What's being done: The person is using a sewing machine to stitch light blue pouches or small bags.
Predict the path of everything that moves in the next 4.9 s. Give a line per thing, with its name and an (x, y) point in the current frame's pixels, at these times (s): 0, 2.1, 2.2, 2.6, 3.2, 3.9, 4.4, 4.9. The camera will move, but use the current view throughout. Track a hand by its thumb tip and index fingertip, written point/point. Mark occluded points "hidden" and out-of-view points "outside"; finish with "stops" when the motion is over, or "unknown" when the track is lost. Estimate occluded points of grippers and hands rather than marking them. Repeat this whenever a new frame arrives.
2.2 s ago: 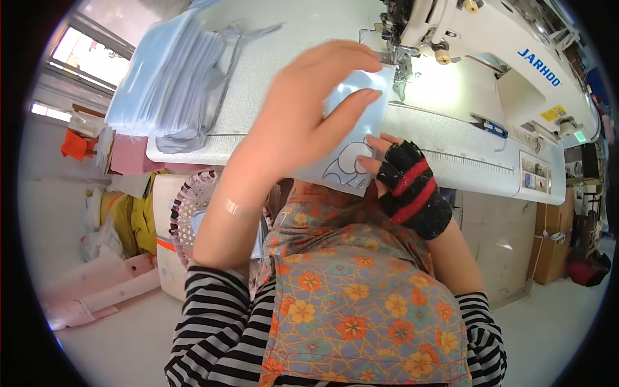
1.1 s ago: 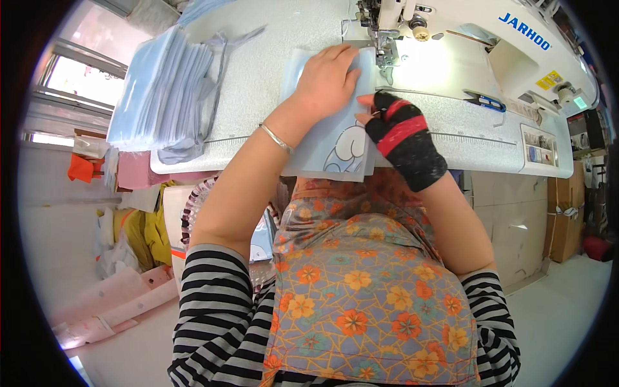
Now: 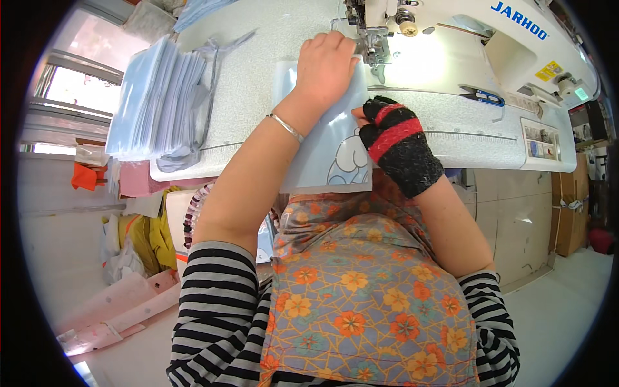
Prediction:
light blue pouch with cartoon print: (327, 126) (335, 105) (334, 104) (335, 98) (336, 84) (329, 40) (328, 28) (318, 32)
left hand: (356, 54)/(347, 46) (364, 154)/(377, 129) (364, 154)/(376, 129) (368, 148)/(377, 123) (364, 137)/(372, 114) (351, 79)/(364, 65) (347, 72)/(360, 54) (353, 74)/(356, 55)
right hand: (361, 119)/(355, 112) (397, 86)/(377, 77) (398, 85)/(377, 77) (395, 88)/(379, 77) (396, 88)/(377, 79) (398, 93)/(376, 75) (388, 94)/(372, 75) (388, 92)/(380, 81)

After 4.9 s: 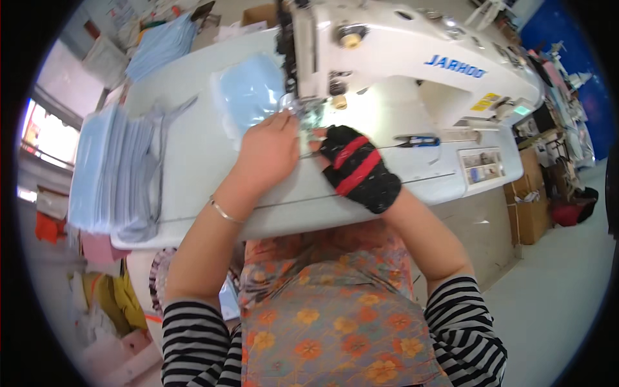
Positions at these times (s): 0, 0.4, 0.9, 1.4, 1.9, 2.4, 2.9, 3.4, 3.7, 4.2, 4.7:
light blue pouch with cartoon print: (256, 100) (242, 122) (254, 151) (254, 149) (253, 122) (250, 111) (250, 111) (263, 166) (278, 171) (283, 174) (286, 153)
left hand: (292, 139)/(293, 120) (293, 145)/(295, 131) (307, 153)/(305, 134) (307, 148)/(303, 132) (293, 146)/(300, 135) (289, 133)/(300, 119) (287, 134)/(298, 116) (288, 144)/(292, 130) (310, 161)/(305, 128) (296, 156)/(288, 124) (307, 172)/(302, 138)
right hand: (325, 153)/(317, 144) (320, 152)/(307, 133) (330, 146)/(313, 134) (334, 151)/(312, 134) (333, 154)/(312, 135) (333, 148)/(313, 133) (331, 148)/(314, 133) (330, 132)/(320, 128) (330, 142)/(312, 130) (331, 146)/(309, 131) (333, 153)/(313, 141)

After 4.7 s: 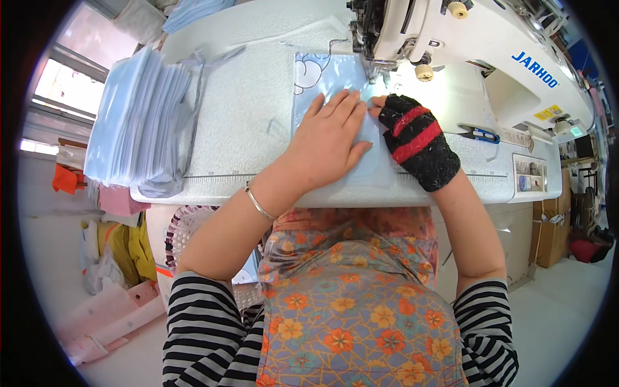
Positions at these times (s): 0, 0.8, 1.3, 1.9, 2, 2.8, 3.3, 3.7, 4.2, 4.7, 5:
light blue pouch with cartoon print: (340, 118) (328, 63) (309, 70) (309, 89) (311, 89) (315, 85) (310, 86) (311, 85) (309, 63) (304, 60) (291, 74)
left hand: (361, 143)/(361, 104) (340, 102)/(359, 88) (349, 115)/(356, 92) (356, 135)/(366, 111) (354, 136)/(365, 114) (327, 124)/(316, 89) (352, 116)/(360, 94) (340, 119)/(366, 105) (339, 93)/(360, 83) (305, 85)/(307, 62) (289, 117)/(294, 101)
right hand: (391, 127)/(372, 110) (374, 128)/(370, 101) (385, 116)/(374, 96) (391, 121)/(376, 105) (391, 120)/(376, 104) (393, 125)/(377, 113) (387, 121)/(381, 113) (390, 121)/(379, 111) (392, 107)/(384, 98) (399, 106)/(391, 98) (399, 106)/(393, 99)

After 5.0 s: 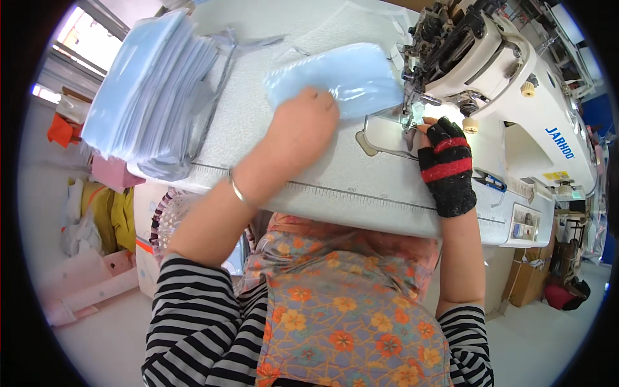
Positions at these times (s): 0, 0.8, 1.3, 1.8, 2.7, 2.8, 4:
light blue pouch with cartoon print: (334, 82) (279, 166) (282, 164) (202, 238) (231, 253) stops
plain light blue pouch: (130, 81) (130, 81) (130, 81) (130, 81) (130, 81) (130, 81) (138, 69)
blue and black thread snips: (490, 181) (493, 176) (402, 158) (439, 155) (491, 171) (491, 171) (492, 184)
left hand: (316, 123)/(324, 107) (278, 210)/(289, 186) (282, 211)/(289, 185) (216, 259)/(213, 239) (114, 126)/(103, 108) (119, 116)/(108, 99) (126, 86)/(127, 79)
right hand: (425, 137)/(421, 129) (494, 178)/(496, 169) (407, 156)/(414, 137) (446, 154)/(452, 141) (500, 171)/(502, 162) (499, 171)/(500, 163) (493, 175)/(492, 166)

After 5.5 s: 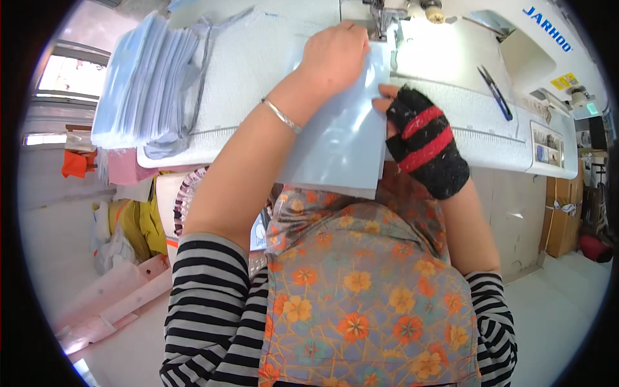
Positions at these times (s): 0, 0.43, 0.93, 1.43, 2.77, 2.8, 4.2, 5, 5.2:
plain light blue pouch: (340, 118) (338, 116) (339, 113) (342, 108) (341, 97) (341, 96) (344, 72) (334, 26) (334, 15)
left hand: (363, 46)/(357, 46) (363, 43)/(356, 42) (365, 45)/(361, 41) (380, 79)/(379, 51) (369, 110)/(378, 88) (372, 115)/(380, 91) (370, 129)/(382, 104) (363, 75)/(373, 62) (359, 59)/(371, 46)
right hand: (394, 122)/(379, 105) (396, 152)/(374, 135) (397, 150)/(375, 132) (414, 86)/(393, 67) (412, 122)/(385, 107) (414, 115)/(388, 101) (410, 82)/(387, 67) (407, 79)/(387, 60) (404, 74)/(385, 56)

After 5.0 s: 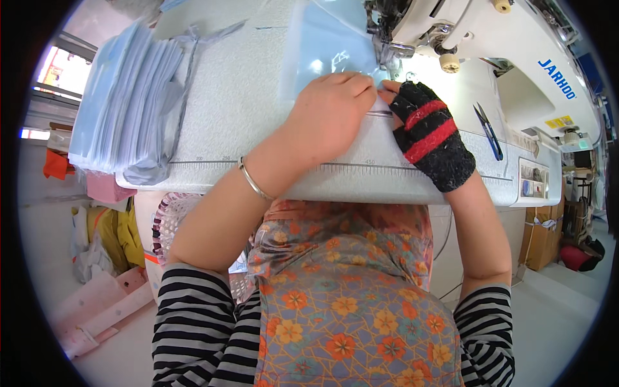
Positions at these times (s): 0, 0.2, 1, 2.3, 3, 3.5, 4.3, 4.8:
plain light blue pouch: (331, 53) (332, 41) (306, 64) (308, 83) (307, 49) (308, 50) (327, 120) (340, 130)
left hand: (357, 110)/(369, 96) (353, 91)/(368, 77) (342, 89)/(342, 81) (357, 110)/(370, 94) (352, 80)/(371, 66) (351, 76)/(372, 65) (365, 114)/(367, 83) (373, 115)/(368, 71)

